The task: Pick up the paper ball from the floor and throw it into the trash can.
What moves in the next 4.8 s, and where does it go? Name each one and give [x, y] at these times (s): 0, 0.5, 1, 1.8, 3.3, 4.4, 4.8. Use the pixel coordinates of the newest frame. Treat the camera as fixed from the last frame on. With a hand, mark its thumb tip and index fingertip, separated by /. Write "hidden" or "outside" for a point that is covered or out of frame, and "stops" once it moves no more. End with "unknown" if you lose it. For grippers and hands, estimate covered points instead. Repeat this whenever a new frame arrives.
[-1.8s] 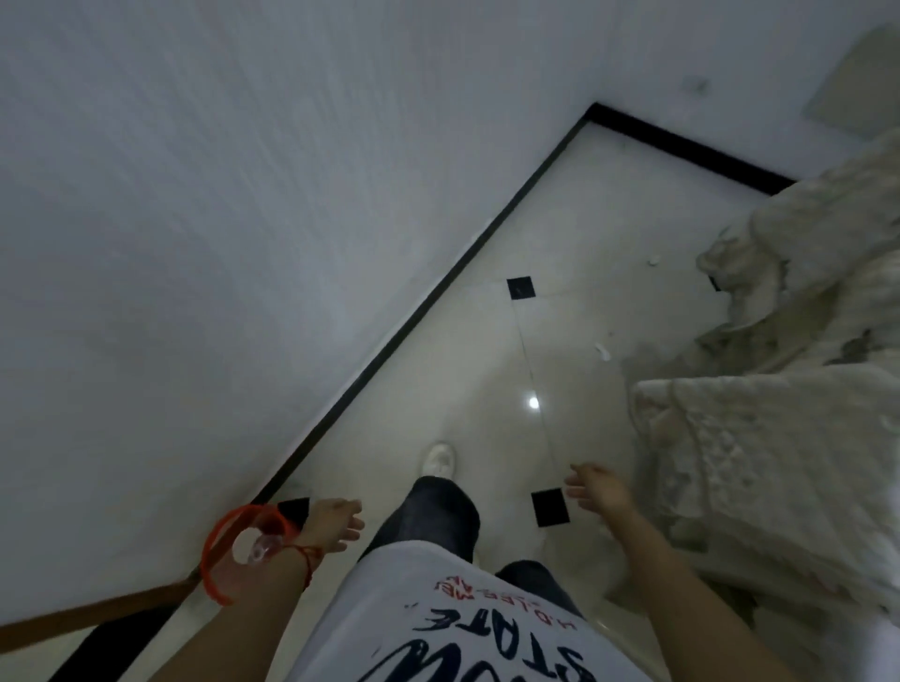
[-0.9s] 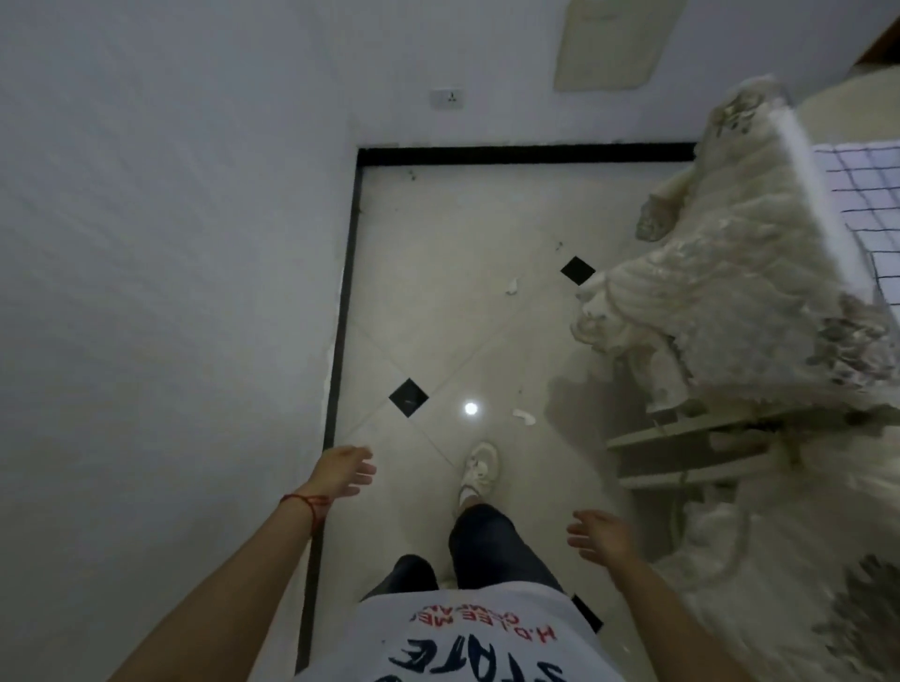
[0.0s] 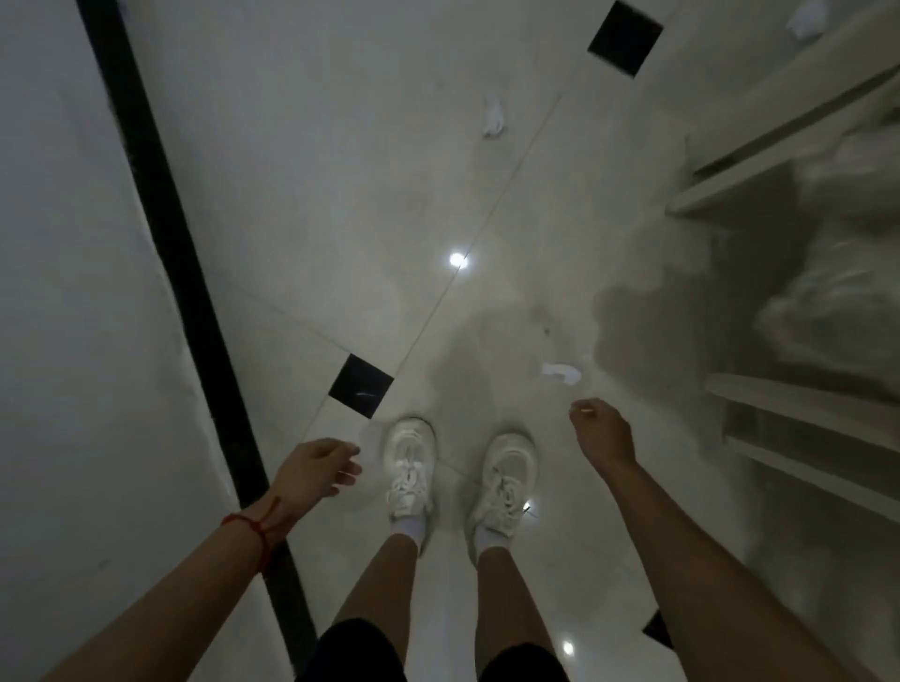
crumpled white paper ball: [561, 373] [548, 367] [498, 406] [547, 134] [530, 161] hidden hidden
left hand: [351, 441]/[362, 449] [380, 418]/[388, 422] [362, 427]/[371, 433] [139, 106]/[155, 122] [499, 118]/[501, 114] unknown
right hand: [574, 407]/[572, 405] [554, 374]/[559, 359] [503, 394]/[506, 395] [581, 106]/[576, 94] [542, 154]/[542, 155] unknown

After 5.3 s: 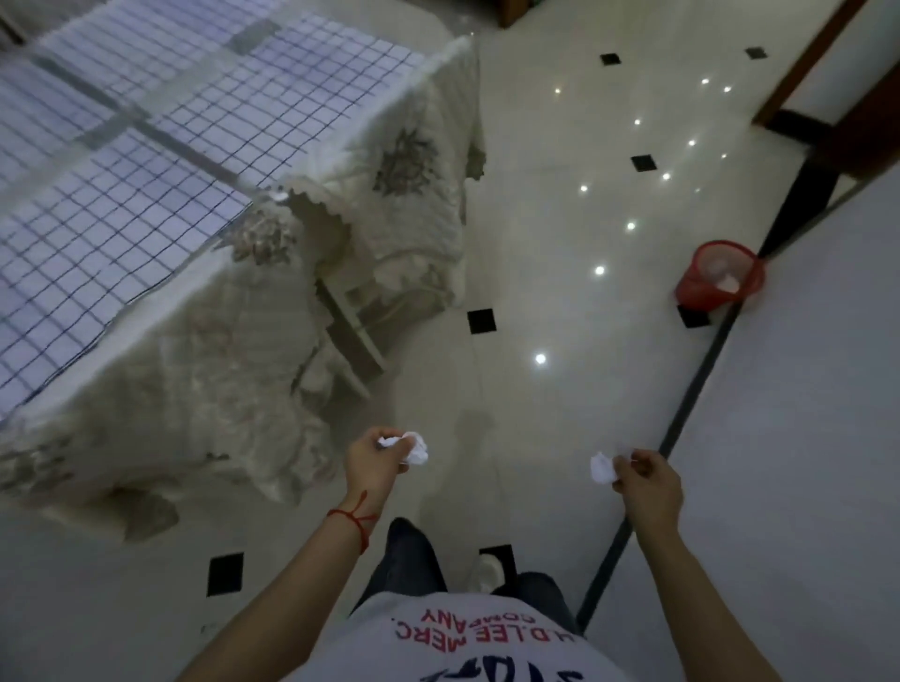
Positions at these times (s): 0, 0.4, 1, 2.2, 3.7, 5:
crumpled white paper ball: [603, 467] [643, 358] [728, 313] [831, 201] hidden hidden
crumpled white paper ball: [411, 447] [455, 334] [604, 205] [773, 164] hidden hidden
left hand: [409, 441]/[408, 446] [465, 315]/[465, 320] [623, 180]/[618, 184] [796, 141]/[787, 144] [731, 150]/[721, 160] [670, 231]/[672, 241]
right hand: [615, 458]/[618, 454] [659, 354]/[658, 355] [744, 310]/[744, 313] [842, 202]/[846, 200] [816, 183]/[815, 193] [697, 127]/[691, 138]

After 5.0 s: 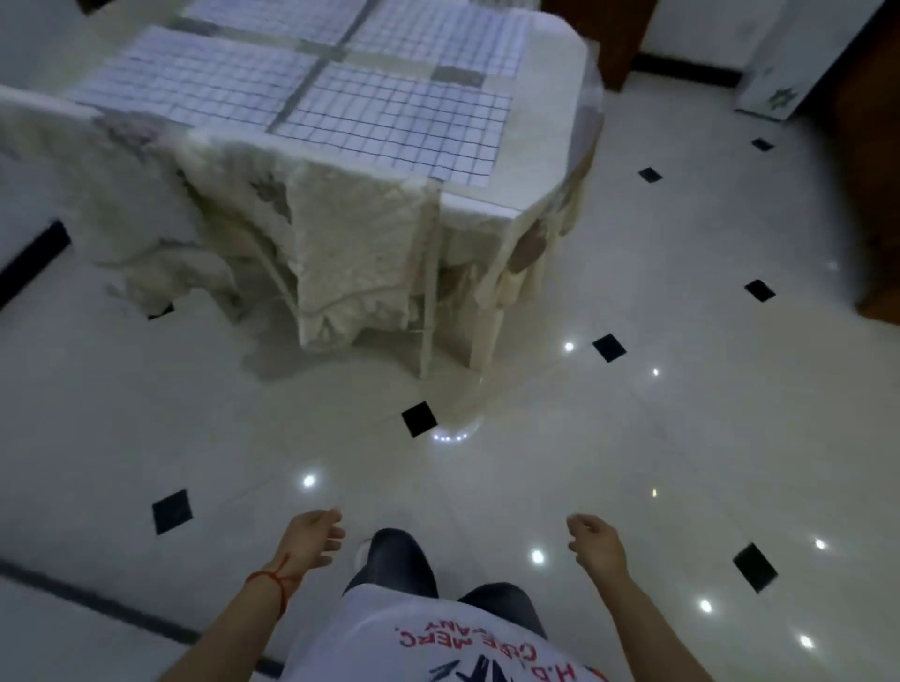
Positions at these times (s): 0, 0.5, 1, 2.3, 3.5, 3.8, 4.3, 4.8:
left hand: [340, 510]/[343, 523] [141, 509]/[157, 517] outside outside outside [14, 124]/[11, 125] [115, 198]/[115, 200] [116, 226]/[117, 228]
right hand: [565, 521]/[564, 525] [351, 429]/[352, 435] [193, 344]/[194, 351] outside [60, 127]/[49, 123] [98, 154]/[100, 159] [184, 228]/[195, 231] [194, 254]/[203, 255]

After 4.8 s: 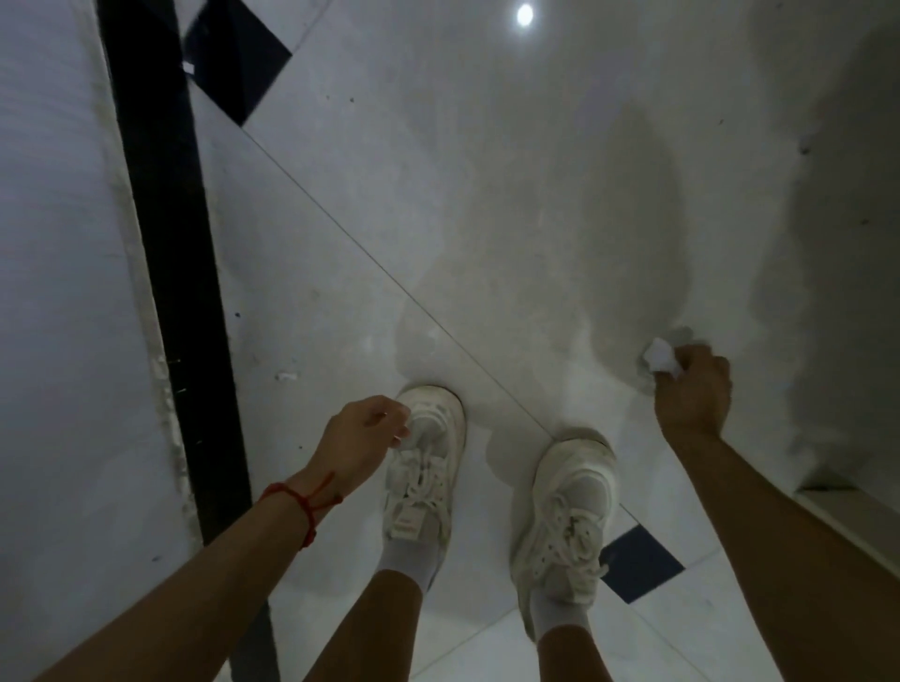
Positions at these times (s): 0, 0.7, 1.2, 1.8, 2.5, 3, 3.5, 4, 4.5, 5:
crumpled white paper ball: [661, 357] [737, 420] hidden hidden hidden hidden hidden hidden hidden hidden
left hand: [401, 405]/[411, 414] [175, 429]/[217, 451] unknown
right hand: [664, 372]/[681, 358] [713, 377]/[721, 384] unknown

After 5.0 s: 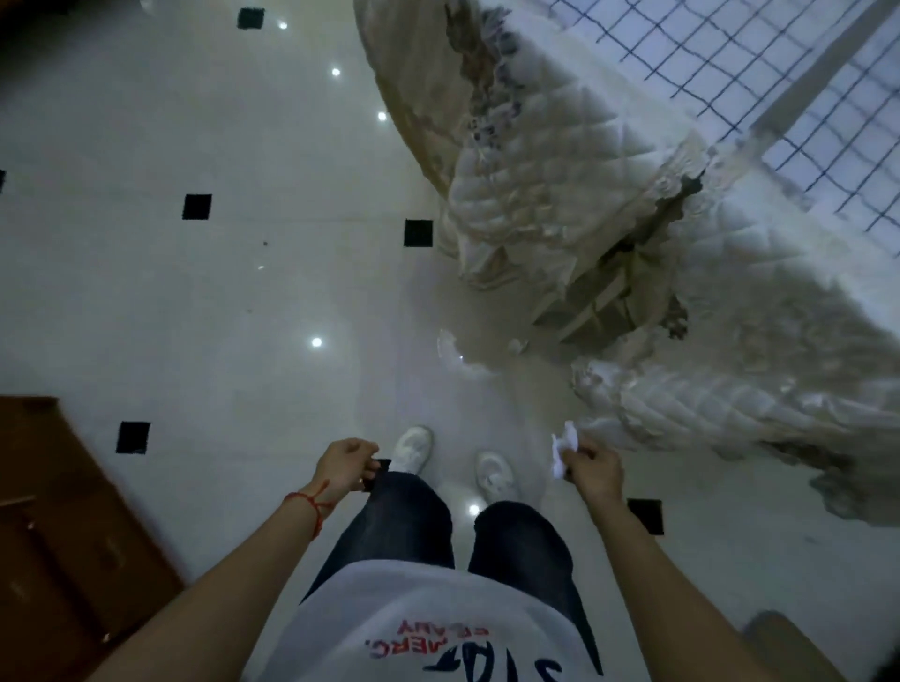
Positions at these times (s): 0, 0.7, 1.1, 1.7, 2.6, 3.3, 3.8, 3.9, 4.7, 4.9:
crumpled white paper ball: [564, 447] [518, 446] [528, 420] [536, 408] [498, 436] [378, 451] [295, 286] [309, 258] outside outside
small white paper ball: [516, 346] [516, 346] [516, 346] [487, 366] [425, 409] [178, 509] [88, 332] [94, 272] [84, 55] outside
left hand: [374, 445]/[379, 454] [446, 388]/[448, 395] [480, 363]/[480, 366] [516, 356]/[519, 349] [429, 413]/[426, 406] [187, 500]/[186, 498] [94, 325]/[97, 322] [103, 266]/[103, 262] [91, 44]/[95, 58] outside
right hand: [562, 451]/[560, 466] [515, 445]/[509, 453] [526, 417]/[526, 421] [535, 407]/[535, 405] [494, 435]/[494, 435] [375, 455]/[372, 457] [296, 292]/[286, 293] [305, 264]/[303, 270] outside outside

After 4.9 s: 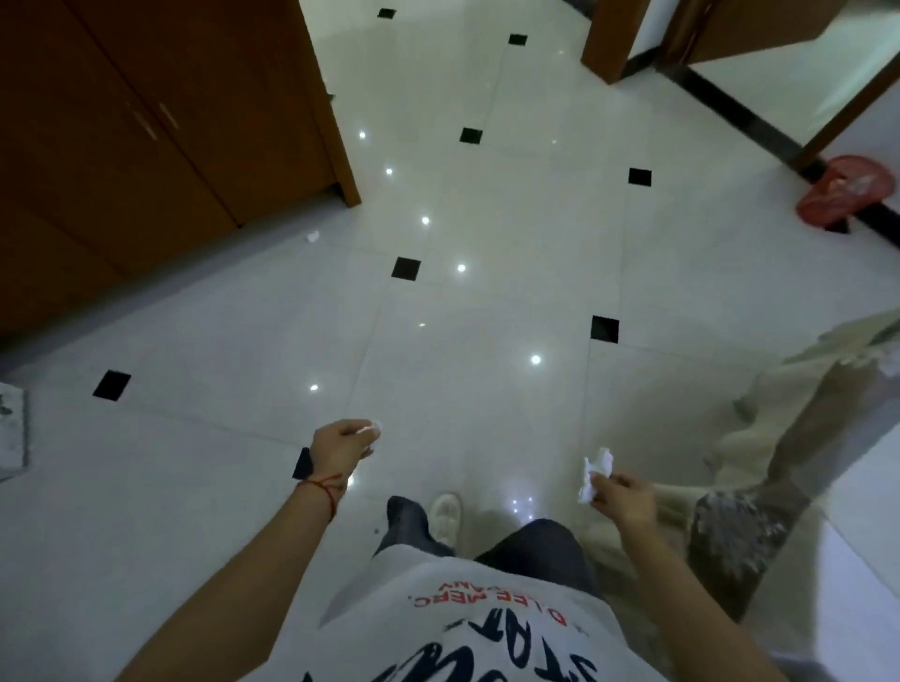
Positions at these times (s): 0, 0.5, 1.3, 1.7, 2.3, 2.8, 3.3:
crumpled white paper ball: [595, 472] [680, 352] [802, 191] [886, 174] outside outside outside
small white paper ball: [371, 430] [521, 247] [690, 99] [802, 76] [857, 42] outside outside
left hand: [380, 430]/[374, 422] [528, 249]/[523, 246] [694, 102]/[686, 105] [810, 74]/[801, 78] [861, 45]/[847, 51] outside outside
right hand: [591, 477]/[591, 484] [675, 354]/[670, 366] [796, 194]/[796, 192] [884, 172]/[879, 178] outside outside outside

